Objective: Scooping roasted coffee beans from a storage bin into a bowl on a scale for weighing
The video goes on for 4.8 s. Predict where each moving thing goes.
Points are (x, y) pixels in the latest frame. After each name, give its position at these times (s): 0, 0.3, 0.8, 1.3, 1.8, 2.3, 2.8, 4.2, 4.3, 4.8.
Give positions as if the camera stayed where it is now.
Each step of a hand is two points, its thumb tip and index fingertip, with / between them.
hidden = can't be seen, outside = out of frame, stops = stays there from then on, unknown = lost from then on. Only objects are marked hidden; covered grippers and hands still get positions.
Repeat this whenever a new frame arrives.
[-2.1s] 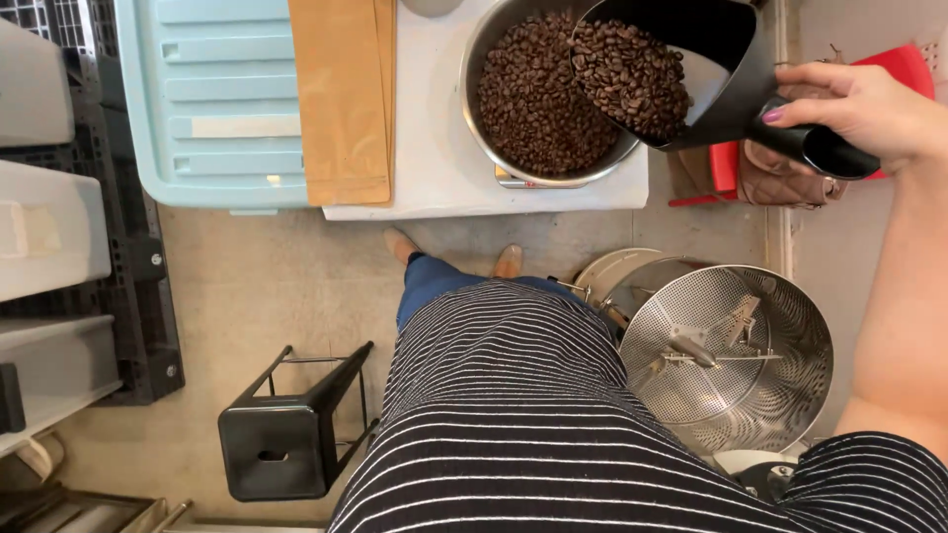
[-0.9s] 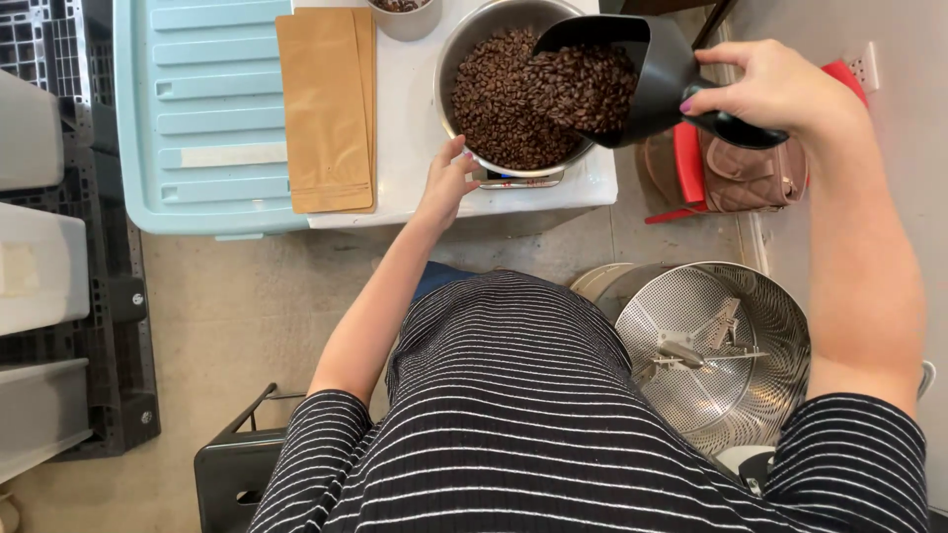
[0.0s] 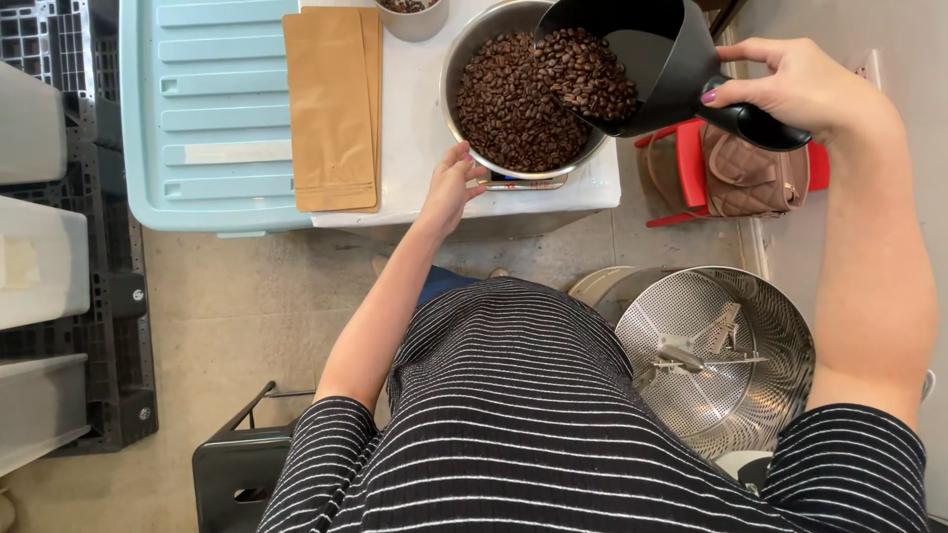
black plastic scoop: (652, 67) (637, 68) (643, 67) (644, 70) (634, 68) (649, 64) (648, 67) (625, 66) stops
left hand: (467, 159)/(467, 143) (461, 158)/(464, 140) (452, 152)/(458, 137) (451, 150)/(456, 137) (459, 152)/(464, 141) (459, 156)/(463, 143) (456, 157)/(462, 144) (465, 160)/(466, 164) stops
right hand: (710, 98)/(704, 61) (688, 110)/(702, 53) (703, 90)/(697, 61) (703, 94)/(697, 62) (684, 104)/(695, 50) (694, 96)/(709, 40) (698, 98)/(707, 51) (668, 112)/(684, 52) (673, 112)/(689, 53) (672, 114)/(691, 55)

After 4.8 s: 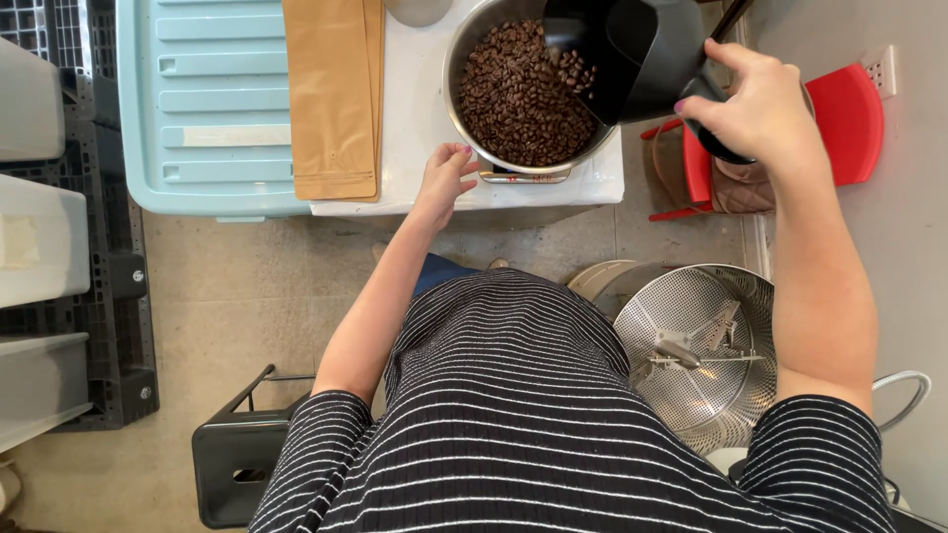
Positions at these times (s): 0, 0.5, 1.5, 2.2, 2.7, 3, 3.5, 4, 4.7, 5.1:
black plastic scoop: (640, 59) (651, 62) (641, 60) (637, 60) (619, 87) (605, 69) (367, 137) outside outside outside
left hand: (467, 149)/(465, 156) (460, 151)/(461, 154) (472, 143)/(465, 143) (472, 154)/(451, 142) (479, 160)/(461, 151) (495, 163)/(476, 158) (311, 220)/(313, 206) (38, 326)/(32, 312) outside outside
right hand: (681, 109)/(705, 48) (697, 106)/(714, 61) (689, 122)/(711, 70) (675, 143)/(700, 94) (640, 178)/(675, 117) (628, 172)/(661, 107) (436, 199)/(435, 186) (6, 269)/(17, 255) outside outside

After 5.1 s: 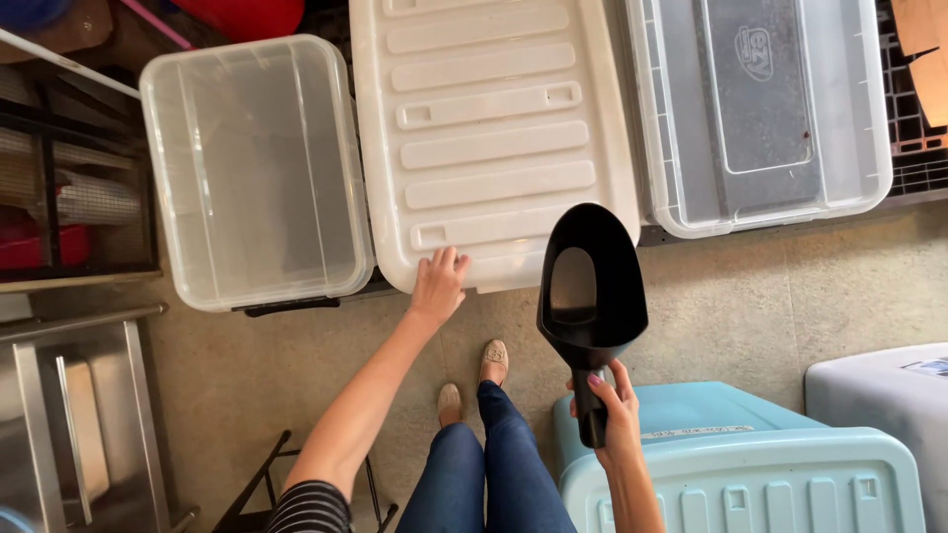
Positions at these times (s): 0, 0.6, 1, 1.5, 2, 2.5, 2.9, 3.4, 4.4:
black plastic scoop: (591, 296) (583, 271) (517, 182) (494, 146) (445, 130) (492, 154) (519, 193) (563, 311) outside
white ribbed bin lid: (493, 126) (501, 83) (531, 26) outside outside outside (495, 40) (488, 101) (502, 157)
left hand: (458, 288)/(464, 260) (444, 172)/(442, 118) (433, 58)/outside outside (386, 8)/outside (400, 36)/outside (428, 123)/(434, 73) (456, 217)/(464, 183) (502, 365)/(506, 367)
right hand: (593, 376)/(596, 358) (582, 357)/(588, 338) (522, 228)/(549, 208) (487, 185)/(510, 162) (442, 139)/(456, 128) (509, 175)/(509, 164) (543, 230)/(539, 212) (589, 389)/(586, 353) outside

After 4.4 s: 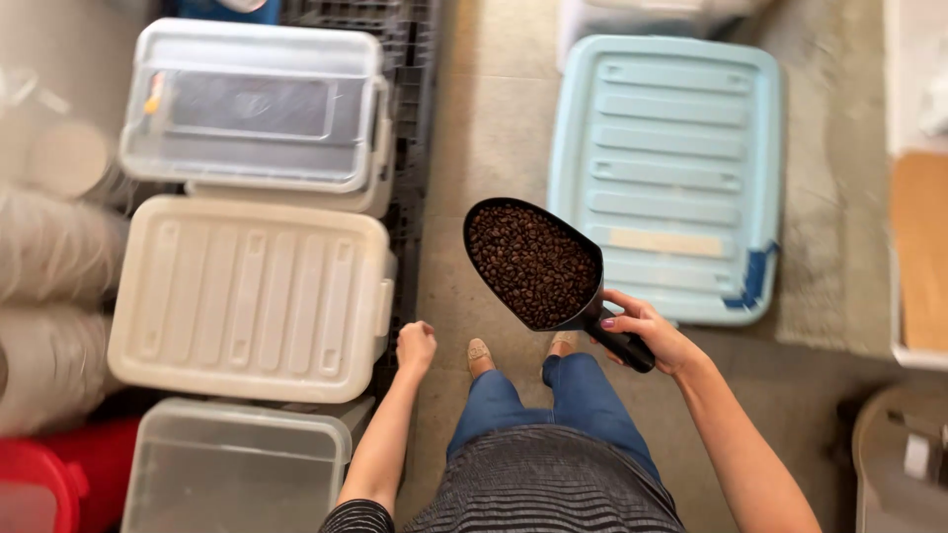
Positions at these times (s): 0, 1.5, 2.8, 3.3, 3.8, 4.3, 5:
black plastic scoop: (542, 271) outside outside outside outside outside outside
left hand: (428, 334)/(433, 330) outside outside outside outside outside outside
right hand: (601, 325)/(583, 294) outside outside outside outside outside outside

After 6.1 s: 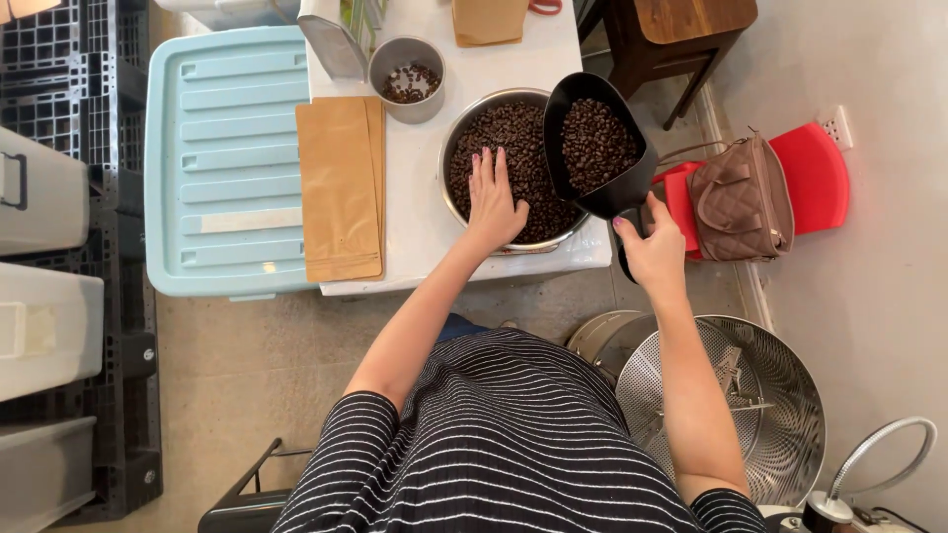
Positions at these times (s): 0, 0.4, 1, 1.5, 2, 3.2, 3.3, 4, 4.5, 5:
black plastic scoop: (600, 152) (591, 158) (582, 168) (587, 154) (596, 162) (614, 162) (606, 167) (587, 175) (601, 175) (630, 179)
left hand: (519, 205)/(500, 149) (520, 183)/(491, 149) (575, 155)/(549, 122) (526, 114)/(535, 83) (514, 128)/(524, 105) (547, 135)/(535, 137) (568, 138)/(555, 138) (573, 144)/(588, 139) (511, 145)/(519, 142) (554, 205)/(547, 198)
right hand: (616, 220)/(647, 192) (599, 229)/(633, 197) (590, 223)/(617, 190) (625, 219)/(628, 197) (639, 218)/(638, 201) (651, 221)/(659, 199) (644, 221)/(651, 199) (636, 223)/(632, 199) (653, 230)/(653, 207) (670, 233)/(671, 216)

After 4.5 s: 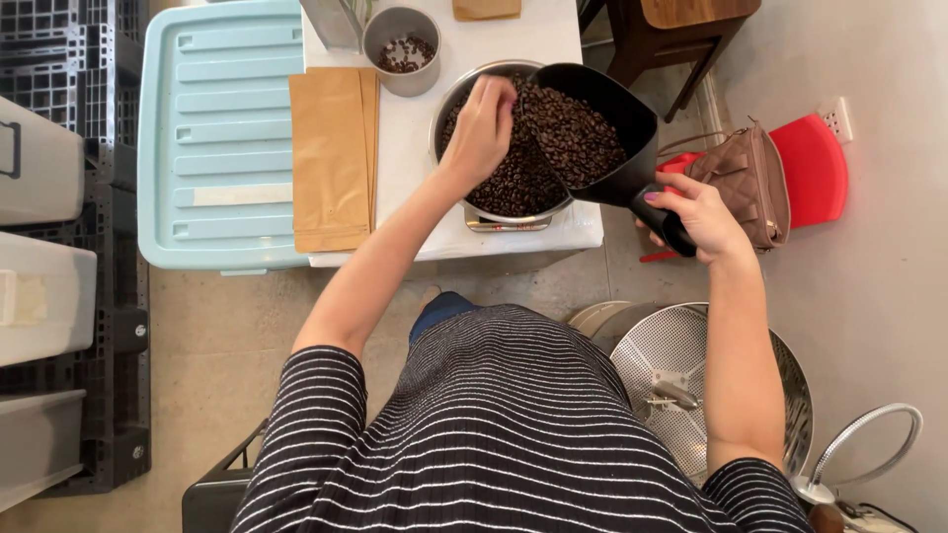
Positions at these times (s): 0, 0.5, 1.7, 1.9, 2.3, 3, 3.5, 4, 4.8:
black plastic scoop: (597, 141) (626, 145) (596, 146) (589, 159) (572, 218) (626, 218) (635, 190) (595, 169) (609, 188)
left hand: (505, 104)/(513, 100) (549, 177)/(543, 170) (555, 91)/(575, 86) (536, 101)/(555, 97) (475, 162)/(483, 146) (529, 173)/(527, 154) (540, 154)/(524, 154) (604, 138)/(591, 139) (605, 129)/(602, 129)
right hand: (647, 197)/(648, 176) (665, 201)/(667, 185) (638, 201)/(637, 181) (637, 216)/(633, 193) (644, 270)/(631, 245) (677, 282)/(672, 259) (676, 259)/(675, 239) (636, 223)/(636, 202) (663, 241)/(657, 218)

